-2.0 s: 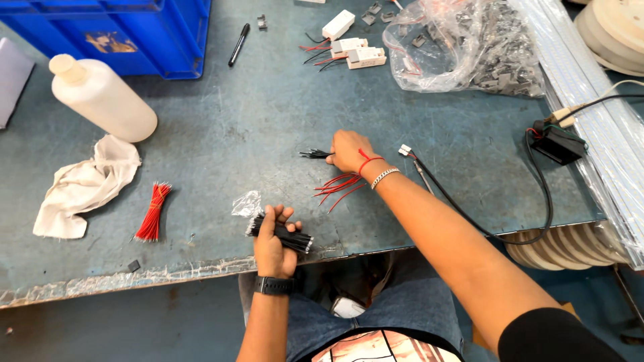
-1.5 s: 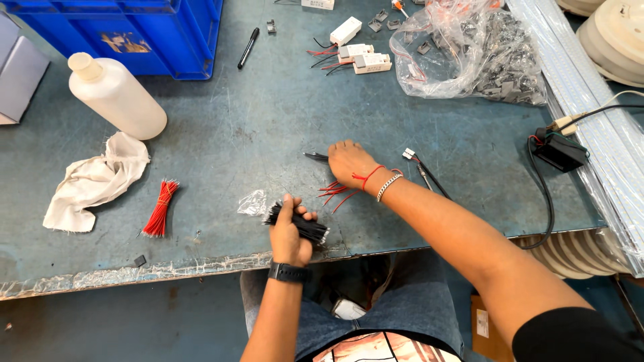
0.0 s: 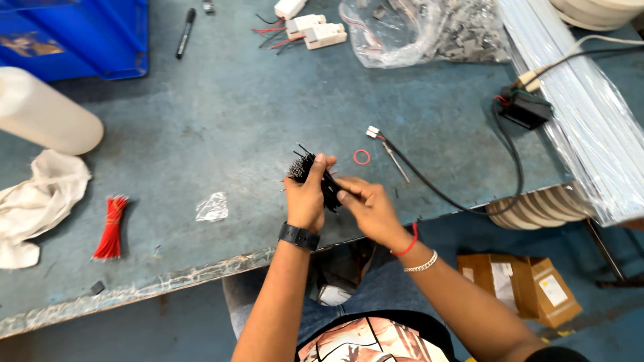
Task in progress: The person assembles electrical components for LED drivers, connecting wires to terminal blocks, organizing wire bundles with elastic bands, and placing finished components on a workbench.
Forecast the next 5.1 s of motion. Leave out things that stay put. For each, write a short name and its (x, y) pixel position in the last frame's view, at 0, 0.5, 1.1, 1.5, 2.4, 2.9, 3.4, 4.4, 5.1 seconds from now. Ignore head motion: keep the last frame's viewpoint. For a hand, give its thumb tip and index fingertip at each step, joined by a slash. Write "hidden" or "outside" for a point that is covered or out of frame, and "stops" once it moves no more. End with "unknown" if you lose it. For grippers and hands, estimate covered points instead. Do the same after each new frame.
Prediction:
large bundle of black wires: (316, 180) (344, 187) (351, 193) (340, 195) (348, 221) (359, 213) (377, 197) (376, 189) (381, 173)
left hand: (321, 156)/(329, 159) (366, 177)/(358, 179) (362, 192)/(352, 189) (331, 191)/(337, 184) (344, 214)/(346, 203) (362, 214)/(357, 204) (379, 218)/(375, 190) (335, 223)/(322, 204) (339, 217)/(329, 203)
right hand: (341, 194)/(331, 182) (381, 197)/(377, 186) (351, 221)/(356, 168) (337, 201)/(340, 190) (346, 219)/(346, 206) (349, 211)/(354, 207) (359, 199)/(362, 206) (354, 189)/(370, 198) (353, 170)/(363, 180)

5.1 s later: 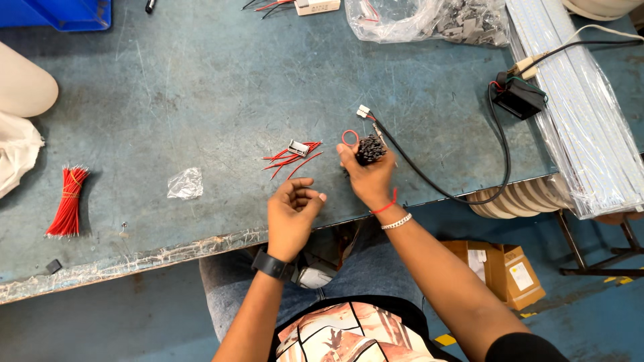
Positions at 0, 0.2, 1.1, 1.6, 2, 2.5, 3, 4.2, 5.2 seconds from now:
large bundle of black wires: (368, 153) (360, 152) (363, 154) (359, 153) (361, 156) (359, 156) (376, 164) (341, 220) (345, 226)
left hand: (322, 197)/(313, 182) (326, 197)/(316, 182) (327, 197)/(320, 185) (326, 197)/(319, 185) (327, 198)/(320, 185) (327, 198)/(320, 186) (338, 195)/(331, 169) (339, 256)/(343, 226) (340, 260)/(339, 252)
right hand: (339, 149)/(349, 159) (335, 151)/(345, 157) (337, 150)/(348, 155) (336, 150)/(347, 157) (337, 151)/(346, 157) (338, 156)/(347, 162) (355, 157)/(367, 164) (311, 229)/(326, 231) (319, 229)/(336, 239)

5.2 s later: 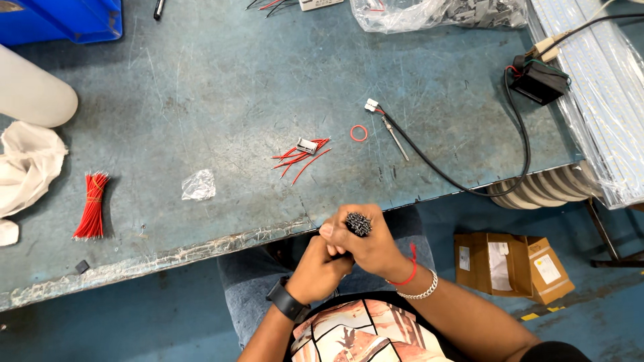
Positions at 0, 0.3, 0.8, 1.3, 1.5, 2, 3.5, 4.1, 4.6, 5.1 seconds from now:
large bundle of black wires: (355, 227) (357, 239) (352, 216) (309, 211) (294, 211) (265, 203) (340, 195) (315, 190) (313, 205) (300, 204)
red rubber band: (358, 133) (358, 133) (358, 133) (357, 142) (357, 142) (338, 174) hidden (352, 176) (360, 188) (344, 208)
left hand: (350, 261)/(349, 253) (360, 279)/(356, 242) (355, 241)/(353, 225) (334, 232)/(339, 228) (326, 226)/(332, 215) (288, 195)/(302, 198) (348, 186)/(323, 152) (346, 190)/(345, 177) (327, 199)/(332, 204) (353, 244)/(349, 224)
right hand: (328, 231)/(346, 241) (325, 235)/(341, 248) (316, 224)/(335, 227) (358, 143)/(367, 138) (358, 144)/(367, 144) (346, 171)/(341, 169) (317, 199)/(331, 192) (360, 181)/(355, 179) (406, 172)/(400, 165) (348, 249)/(335, 246)

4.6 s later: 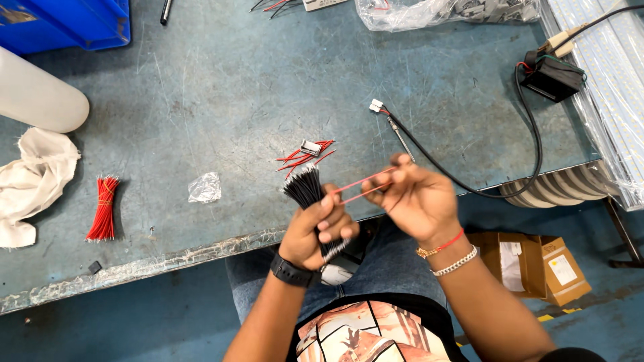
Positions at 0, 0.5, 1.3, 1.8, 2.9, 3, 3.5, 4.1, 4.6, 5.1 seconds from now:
large bundle of black wires: (314, 204) (301, 204) (282, 203) (295, 209) (348, 220) (349, 224) (351, 242) (318, 225) (295, 206) (326, 206)
red rubber band: (360, 187) (345, 207) (323, 238) (330, 211) (347, 190) (345, 188) (344, 199) (341, 220) (328, 249) (366, 237)
left hand: (328, 199)/(333, 203) (358, 242)/(354, 221) (309, 208)/(301, 209) (325, 229)/(307, 224) (332, 220)/(329, 207) (333, 222)/(330, 216) (348, 234)/(335, 227) (358, 234)/(339, 211) (306, 209)/(324, 206) (336, 205)/(344, 216)
right hand: (408, 169)/(402, 162) (349, 249)/(336, 246) (384, 290)/(344, 268) (384, 222)/(361, 210) (364, 243)/(332, 183) (352, 231)/(328, 189) (372, 233)/(376, 229) (416, 230)/(377, 219) (419, 287)/(381, 252) (386, 282)/(377, 260)

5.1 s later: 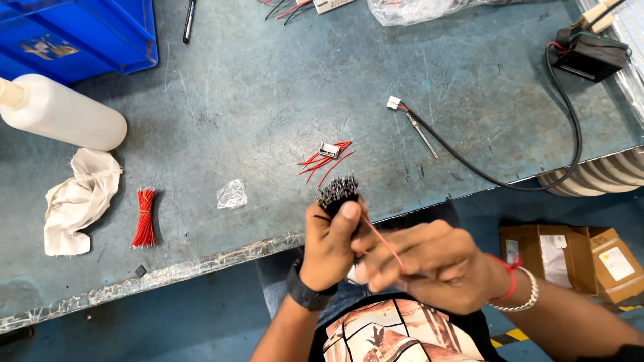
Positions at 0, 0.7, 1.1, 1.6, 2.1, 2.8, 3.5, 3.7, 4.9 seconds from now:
large bundle of black wires: (341, 204) (376, 244) (391, 225) (354, 181) (367, 193) (369, 205) (349, 203) (347, 196) (361, 207)
red rubber band: (378, 235) (392, 203) (391, 176) (356, 188) (369, 205) (369, 211) (348, 205) (347, 199) (363, 204)
left hand: (349, 203)/(360, 213) (388, 230)/(374, 216) (393, 228)/(379, 210) (362, 189)/(345, 174) (369, 203)/(358, 180) (369, 216)/(357, 194) (367, 226)/(359, 185) (359, 207)/(360, 176) (354, 199)/(370, 189)
right hand: (400, 281)/(384, 260) (499, 184)/(407, 152) (482, 165)/(399, 138) (433, 208)/(376, 180) (481, 189)/(387, 153) (483, 190)/(380, 169) (411, 200)/(383, 195) (410, 202)/(391, 194) (374, 196)/(372, 187)

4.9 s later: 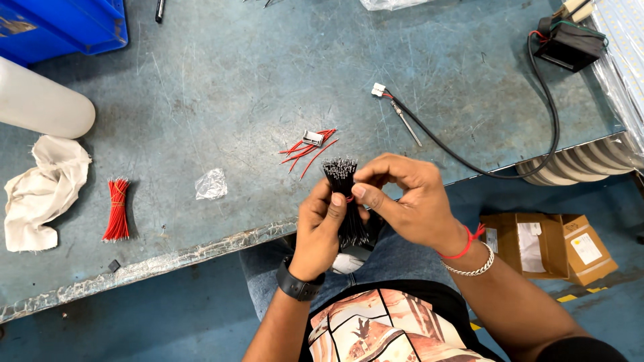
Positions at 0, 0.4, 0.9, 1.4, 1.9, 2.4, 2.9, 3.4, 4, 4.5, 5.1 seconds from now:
large bundle of black wires: (346, 201) (340, 198) (334, 196) (332, 192) (341, 198) (346, 201) (348, 202) (350, 208) (353, 207) (356, 204) (365, 202)
red rubber band: (348, 198) (341, 198) (342, 197) (342, 195) (343, 194) (347, 197) (349, 198) (351, 206) (355, 204) (359, 202) (361, 203)
single black wire: hidden hidden (349, 183) (357, 175) (365, 167) (360, 164) (351, 181) (354, 192) (357, 185) (359, 179) hidden
left hand: (340, 193)/(355, 182) (328, 192)/(353, 191) (332, 191)/(339, 184) (322, 189)/(340, 182) (330, 188)/(350, 177) (332, 190)/(355, 177) (335, 191)/(359, 178) (333, 196)/(363, 187) (338, 194)/(365, 183) (342, 195)/(367, 180) (387, 224)/(380, 185)
right hand: (360, 189)/(358, 180) (358, 202)/(356, 192) (352, 201)/(351, 193) (346, 190)/(345, 185) (386, 142)/(392, 140) (377, 152)/(388, 147) (357, 179)/(357, 169) (361, 191)/(363, 186) (356, 201)/(359, 192) (361, 182)/(363, 177) (363, 184)/(352, 159)

